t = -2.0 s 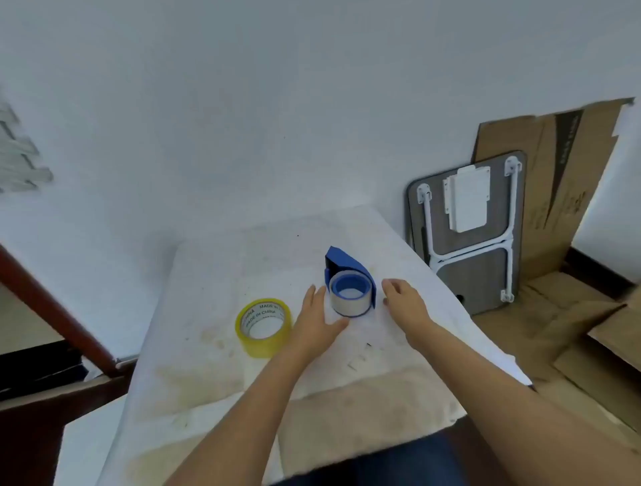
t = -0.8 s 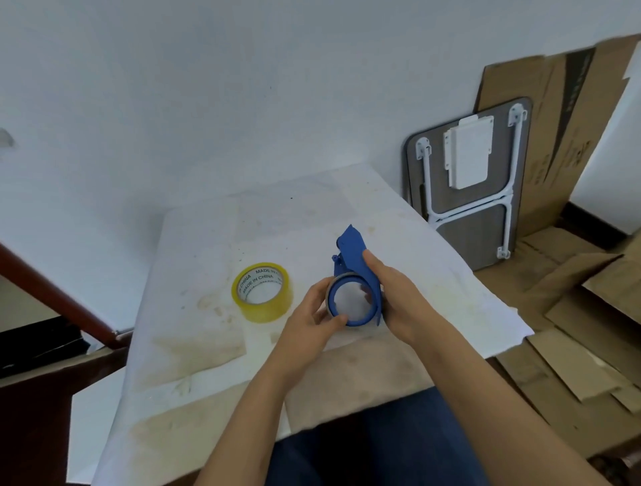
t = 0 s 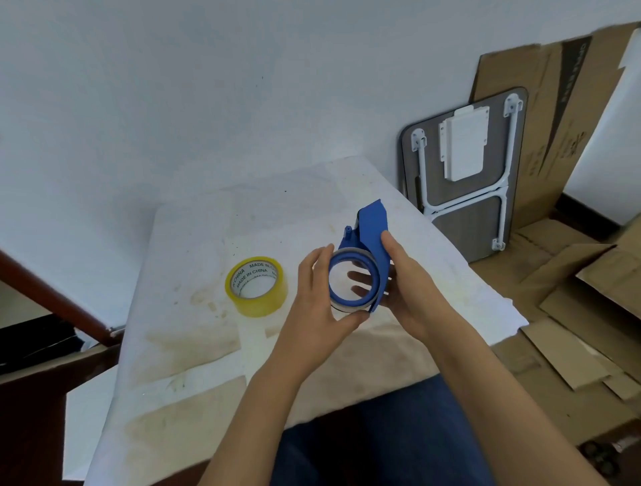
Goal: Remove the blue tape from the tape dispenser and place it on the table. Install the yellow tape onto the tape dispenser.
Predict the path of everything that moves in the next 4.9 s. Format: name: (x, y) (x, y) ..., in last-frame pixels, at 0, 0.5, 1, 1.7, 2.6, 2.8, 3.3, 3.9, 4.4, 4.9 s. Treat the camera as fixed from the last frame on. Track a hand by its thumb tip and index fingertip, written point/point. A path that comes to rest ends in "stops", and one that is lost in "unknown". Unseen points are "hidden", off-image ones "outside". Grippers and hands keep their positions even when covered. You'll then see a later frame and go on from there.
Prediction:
blue tape dispenser: (365, 256) (360, 270) (351, 275) (376, 259) (363, 259) (362, 263) (362, 276) stops
nearly empty clear tape roll: (353, 280) (340, 292) (325, 297) (296, 240) (304, 244) stops
yellow tape roll: (256, 286) (256, 286) (256, 286) (256, 286) (256, 286) (256, 286) (253, 291) (292, 274) (330, 245) (356, 270)
left hand: (365, 308)/(332, 246) (347, 325)/(331, 257) (331, 331)/(322, 261) (317, 253)/(288, 242) (305, 239)/(283, 216) (268, 245)/(248, 227) (237, 280)/(242, 274) (285, 240)/(289, 227) (307, 252)/(309, 235) (328, 244)/(336, 221)
right hand: (383, 236)/(366, 244) (353, 265)/(358, 256) (356, 275)/(353, 267) (376, 249)/(390, 252) (368, 242)/(385, 245) (367, 244)/(392, 239) (328, 219)/(322, 211) (315, 225)/(296, 253) (355, 206)/(321, 224) (385, 216)/(356, 240)

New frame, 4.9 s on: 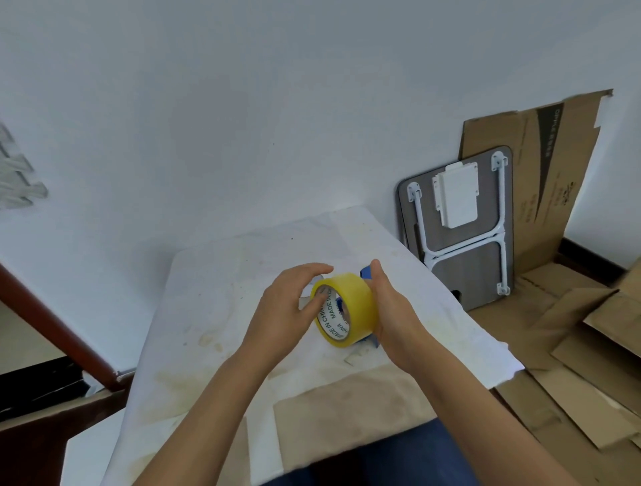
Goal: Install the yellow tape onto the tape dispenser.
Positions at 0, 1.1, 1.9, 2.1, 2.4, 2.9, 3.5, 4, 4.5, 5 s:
blue tape dispenser: (371, 306) (366, 292) (371, 293) (372, 295) (362, 298) (354, 307) (357, 297) (341, 292) (315, 279) (315, 286)
yellow tape roll: (345, 310) (333, 293) (339, 300) (338, 302) (333, 311) (327, 318) (344, 327) (334, 322) (320, 308) (314, 317)
left hand: (325, 287)/(331, 267) (320, 290)/(311, 299) (327, 279)/(323, 282) (319, 281)/(321, 278) (327, 287)/(324, 283) (310, 300)/(311, 297) (334, 310)/(344, 311) (347, 324)/(354, 303) (341, 313)/(332, 284) (333, 318)/(329, 295)
right hand: (375, 262)/(352, 284) (367, 289)/(369, 288) (364, 286)/(381, 282) (364, 286)/(382, 283) (363, 284)/(377, 285) (359, 292)/(368, 291) (369, 289)/(355, 284) (361, 276)/(356, 263) (339, 305)/(342, 292) (340, 302)/(343, 310)

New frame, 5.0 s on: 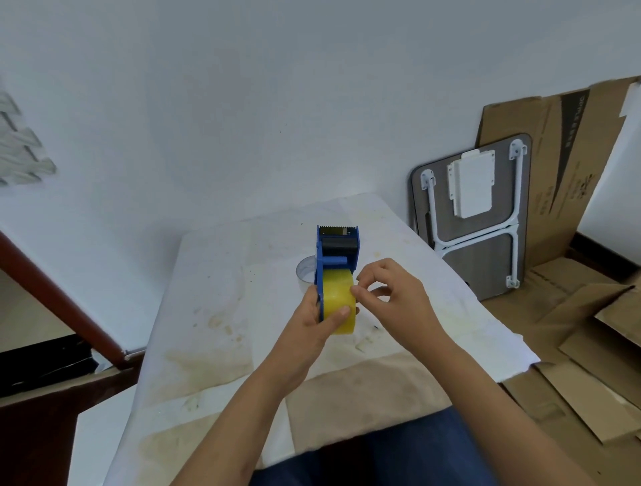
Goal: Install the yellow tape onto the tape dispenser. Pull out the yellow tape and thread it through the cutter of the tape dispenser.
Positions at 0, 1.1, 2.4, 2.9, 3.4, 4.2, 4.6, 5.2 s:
blue tape dispenser: (337, 269) (338, 269) (351, 281) (353, 279) (353, 281) (360, 296) (363, 303) (352, 302)
yellow tape roll: (339, 301) (337, 303) (347, 316) (348, 316) (347, 316) (358, 333) (361, 340) (347, 339)
left hand: (348, 304)/(343, 280) (347, 305)/(344, 280) (341, 309)/(354, 295) (355, 320)/(359, 296) (360, 309)/(349, 282) (366, 344)/(359, 300) (373, 342)/(370, 309) (364, 344)/(369, 313)
right hand: (355, 288)/(358, 296) (350, 278)/(346, 268) (357, 252)/(364, 256) (368, 245)/(372, 253) (368, 244)/(368, 248) (375, 238)/(381, 249) (381, 241)/(383, 253) (366, 257)/(368, 259)

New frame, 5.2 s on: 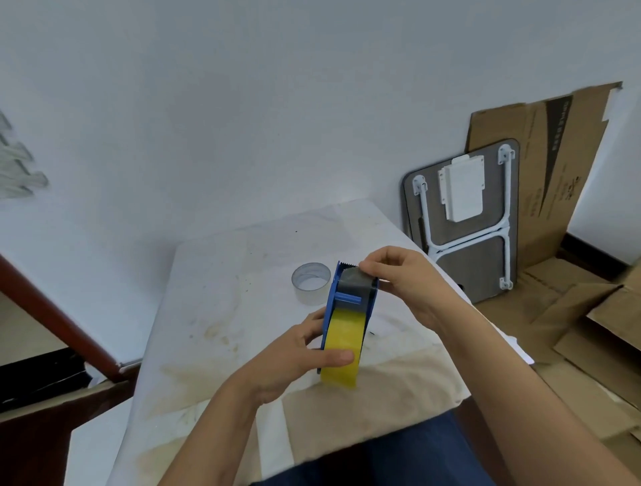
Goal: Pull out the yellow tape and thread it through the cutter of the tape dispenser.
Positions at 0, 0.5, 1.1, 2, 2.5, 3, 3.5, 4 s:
blue tape dispenser: (348, 310) (345, 316) (346, 311) (340, 302) (340, 304) (340, 298) (341, 298) (336, 289)
yellow tape roll: (343, 347) (341, 353) (342, 348) (332, 334) (336, 338) (333, 334) (338, 335) (332, 324)
left hand: (360, 351)/(364, 320) (356, 360)/(362, 323) (358, 363)/(355, 303) (339, 361)/(343, 325) (348, 337)/(351, 314) (344, 331)/(350, 312) (345, 323)/(352, 313) (332, 303)/(341, 304)
right hand: (360, 265)/(362, 266) (354, 258)/(351, 254) (362, 248)/(357, 234) (359, 244)/(358, 235) (356, 257)/(356, 253) (354, 267)/(355, 259) (362, 265)/(343, 259) (343, 308)/(336, 251)

